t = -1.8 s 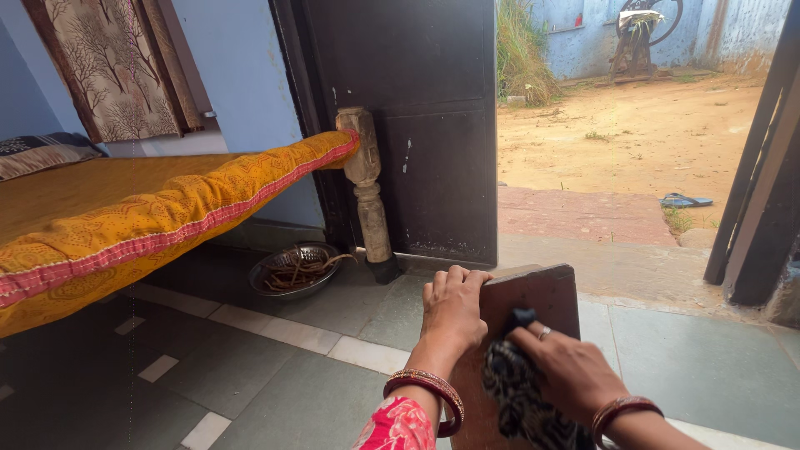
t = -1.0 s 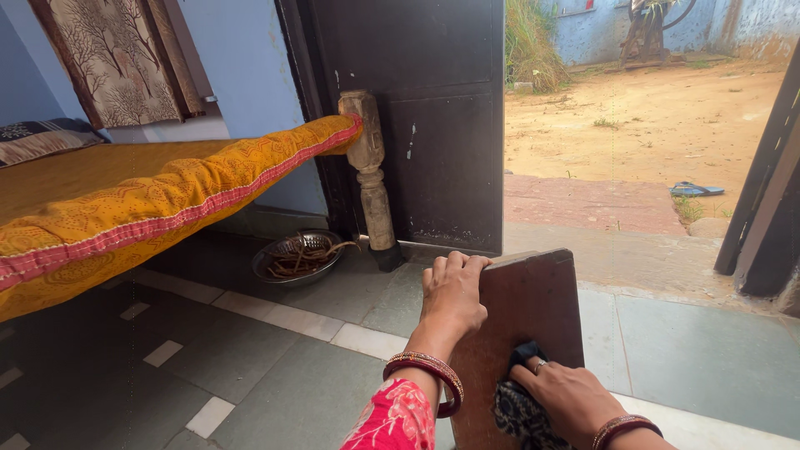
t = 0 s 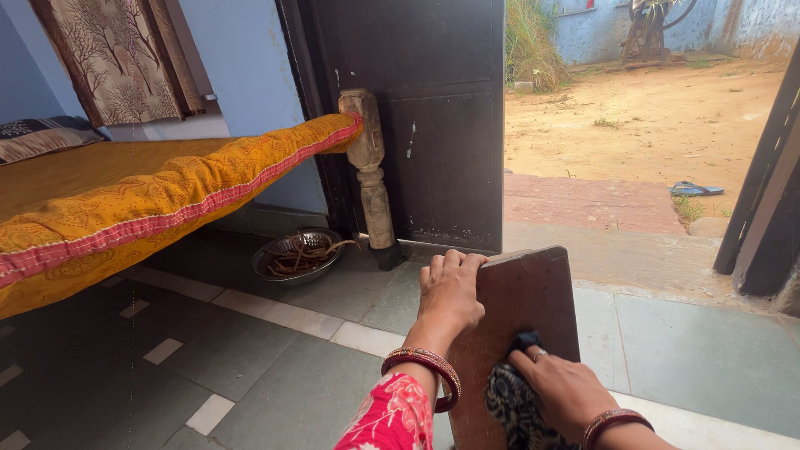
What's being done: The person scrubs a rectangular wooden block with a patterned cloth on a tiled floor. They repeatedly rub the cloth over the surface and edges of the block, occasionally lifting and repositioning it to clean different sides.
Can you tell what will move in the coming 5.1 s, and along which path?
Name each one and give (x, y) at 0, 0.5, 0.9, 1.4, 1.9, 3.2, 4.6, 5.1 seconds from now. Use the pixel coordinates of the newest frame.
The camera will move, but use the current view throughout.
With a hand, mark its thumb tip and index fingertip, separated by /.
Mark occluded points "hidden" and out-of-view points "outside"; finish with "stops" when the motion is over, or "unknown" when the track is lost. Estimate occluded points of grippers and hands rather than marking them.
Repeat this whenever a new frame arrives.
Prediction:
dark brown wooden block: (512, 350) (509, 355) (514, 351) (509, 346) (509, 354) (518, 330) (515, 333) (518, 341)
dark patterned cloth: (519, 397) (536, 331) (522, 357) (514, 382) (519, 325) (497, 352) (507, 378) (518, 278)
left hand: (467, 306)/(484, 259) (470, 305)/(487, 260) (469, 306)/(486, 259) (469, 304)/(482, 259) (472, 308)/(485, 262) (470, 303)/(484, 260) (466, 289)/(476, 259) (475, 295)/(485, 269)
right hand: (547, 391)/(517, 362) (564, 306)/(542, 272) (539, 336)/(521, 299) (539, 375)/(509, 346) (536, 319)/(531, 274) (529, 367)/(512, 320) (523, 394)/(516, 352) (532, 251)/(555, 220)

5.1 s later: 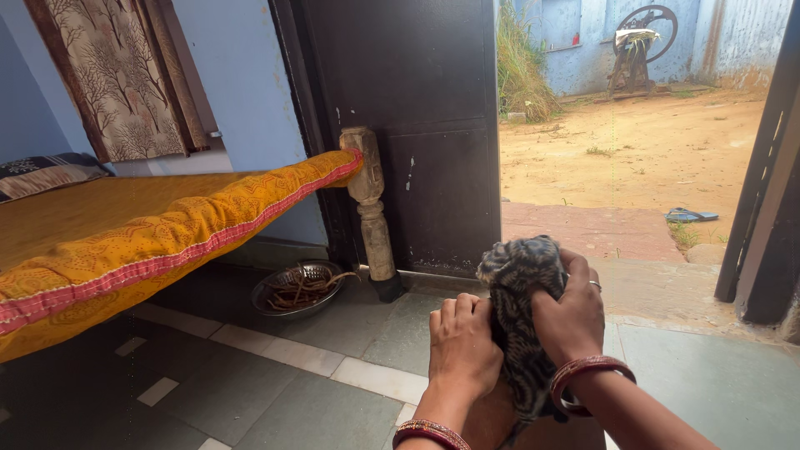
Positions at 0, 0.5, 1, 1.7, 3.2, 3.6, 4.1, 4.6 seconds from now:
dark patterned cloth: (525, 319) (514, 411) (528, 343) (528, 420) (515, 345) (521, 387) (521, 373) (525, 392)
right hand: (539, 291)/(561, 258) (532, 427)/(528, 390) (550, 325)/(563, 288) outside/(548, 398) (530, 329)/(534, 300) (539, 395)/(545, 356) (536, 365)/(544, 338) (545, 396)/(557, 351)

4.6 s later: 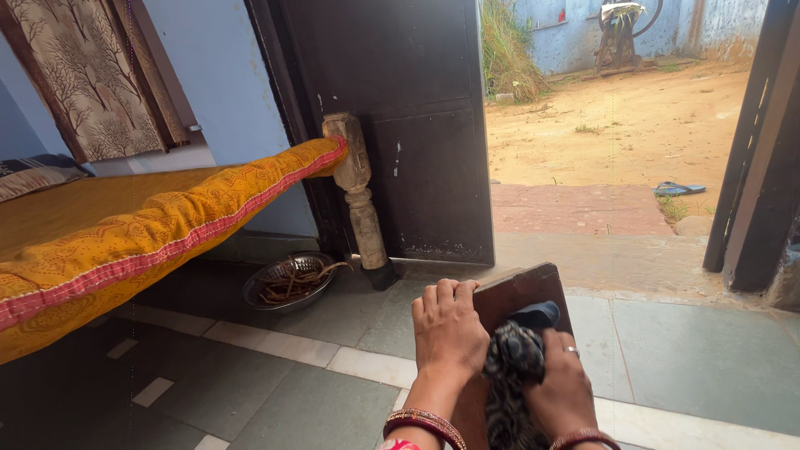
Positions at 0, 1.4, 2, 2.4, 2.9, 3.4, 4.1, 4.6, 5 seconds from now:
dark brown wooden block: (512, 363) (512, 360) (514, 367) (514, 359) (520, 382) (513, 362) (516, 374) (511, 365) (516, 383)
dark patterned cloth: (514, 373) (519, 384) (512, 354) (535, 401) (509, 310) (542, 405) (509, 354) (526, 385) (502, 321)
right hand: (533, 376)/(543, 332) (535, 386)/(550, 354) (523, 346)/(536, 320) (551, 413)/(567, 379) (518, 292)/(529, 272) (559, 418)/(571, 391) (523, 339)/(536, 307) (543, 377)/(550, 359) (506, 298)/(511, 273)

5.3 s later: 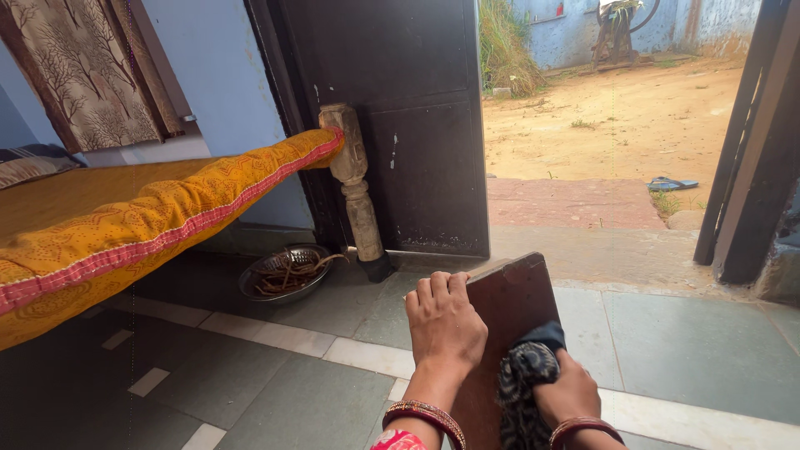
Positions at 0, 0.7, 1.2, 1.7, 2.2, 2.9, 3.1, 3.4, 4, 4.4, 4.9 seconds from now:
dark brown wooden block: (508, 352) (515, 383) (498, 393) (552, 384) (609, 381) (606, 404) (582, 405) (557, 357) (566, 387) (602, 370) (605, 372)
dark patterned cloth: (526, 381) (484, 344) (488, 346) (558, 323) (613, 288) (598, 299) (550, 282) (471, 235) (504, 351) (532, 311) (535, 310)
left hand: (461, 307)/(461, 275) (483, 289)/(442, 268) (451, 297)/(431, 285) (496, 280)/(502, 290) (590, 271)/(566, 264) (559, 267)/(550, 235) (490, 215)/(492, 196) (477, 212)/(478, 196) (608, 311)/(581, 287) (604, 278)/(558, 266) (606, 293)/(554, 280)
right hand: (543, 384)/(557, 354) (528, 247)/(476, 269) (519, 272)/(533, 287) (573, 249)/(541, 283) (631, 285)/(611, 274) (568, 374)/(687, 263) (553, 385)/(684, 255) (546, 374)/(611, 279) (585, 377)/(578, 357) (606, 328)/(602, 306) (579, 317)/(560, 323)

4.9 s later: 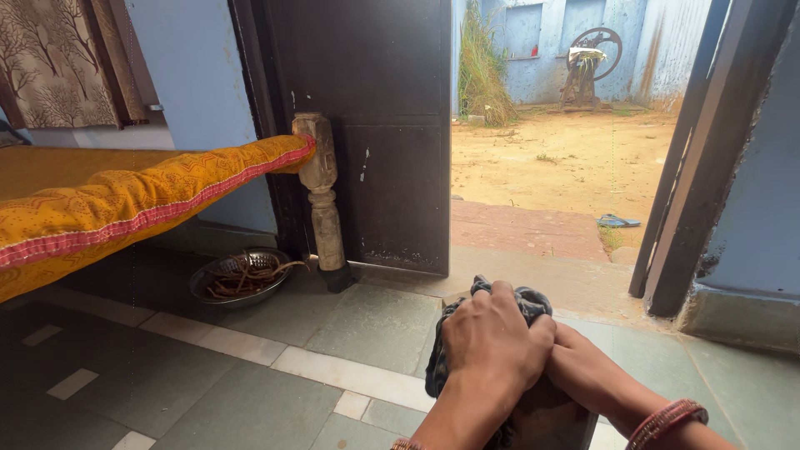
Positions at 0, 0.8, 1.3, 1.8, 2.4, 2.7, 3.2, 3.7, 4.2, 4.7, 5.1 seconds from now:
dark brown wooden block: (544, 394) (546, 390) (539, 382) (518, 402) (508, 415) (525, 422) (502, 367) (501, 388) (509, 424) (468, 394) (490, 376)
dark patterned cloth: (481, 331) (479, 347) (523, 339) (467, 333) (454, 402) (480, 431) (470, 362) (454, 368) (462, 363) (428, 342) (448, 395)
left hand: (545, 319)/(501, 303) (552, 310)/(516, 299) (543, 296)/(510, 292) (526, 303)/(496, 290) (535, 390)/(491, 353) (548, 425)/(494, 380) (510, 361)/(463, 331) (502, 339)/(468, 328) (508, 331)/(478, 311) (467, 303)/(451, 298) (499, 368)/(496, 368)
right hand: (524, 340)/(507, 344) (533, 331)/(525, 318) (551, 341)/(557, 315) (530, 340)/(544, 310) (539, 404)/(554, 400) (556, 443)/(572, 428) (510, 387)/(526, 360) (513, 390)/(526, 383) outside/(519, 341) (448, 420)/(487, 301) (492, 394)/(528, 316)

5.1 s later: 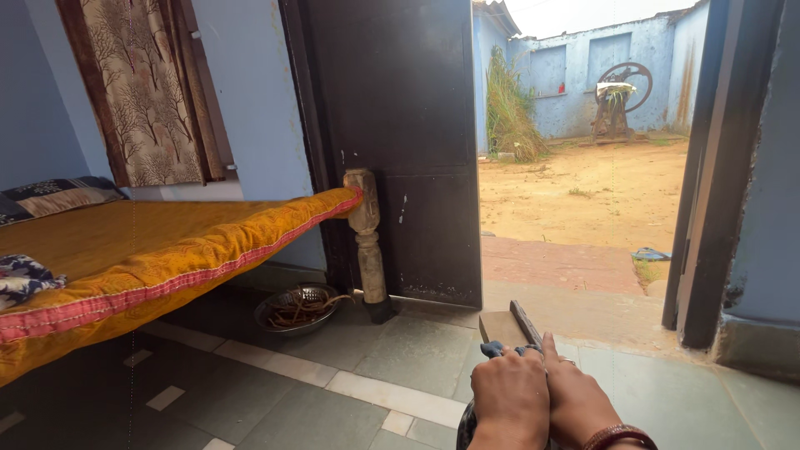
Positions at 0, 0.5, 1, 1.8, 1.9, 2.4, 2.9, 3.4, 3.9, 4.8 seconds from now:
dark brown wooden block: (522, 381) (540, 385) (524, 367) (519, 394) (520, 394) (523, 396) (541, 410) (520, 409) (512, 404) (533, 409)
dark patterned cloth: (488, 394) (505, 354) (483, 381) (466, 346) (467, 346) (507, 427) (503, 357) (469, 351) (495, 429) (499, 362)
left hand: (528, 371)/(526, 373) (524, 309)/(522, 314) (523, 344)/(517, 346) (503, 306)/(499, 308) (507, 306)/(500, 307) (517, 354)/(514, 356) (534, 310)/(527, 314) (499, 310)/(492, 312) (505, 354)/(503, 355) (541, 325)/(516, 314)
right hand: (524, 395)/(553, 332) (549, 414)/(562, 334) (540, 399)/(548, 327) (524, 389)/(536, 324) (524, 389)/(540, 326) (552, 404)/(547, 328) (540, 402)/(562, 323) (522, 399)/(527, 330) (538, 402)/(529, 331) (550, 398)/(552, 320)

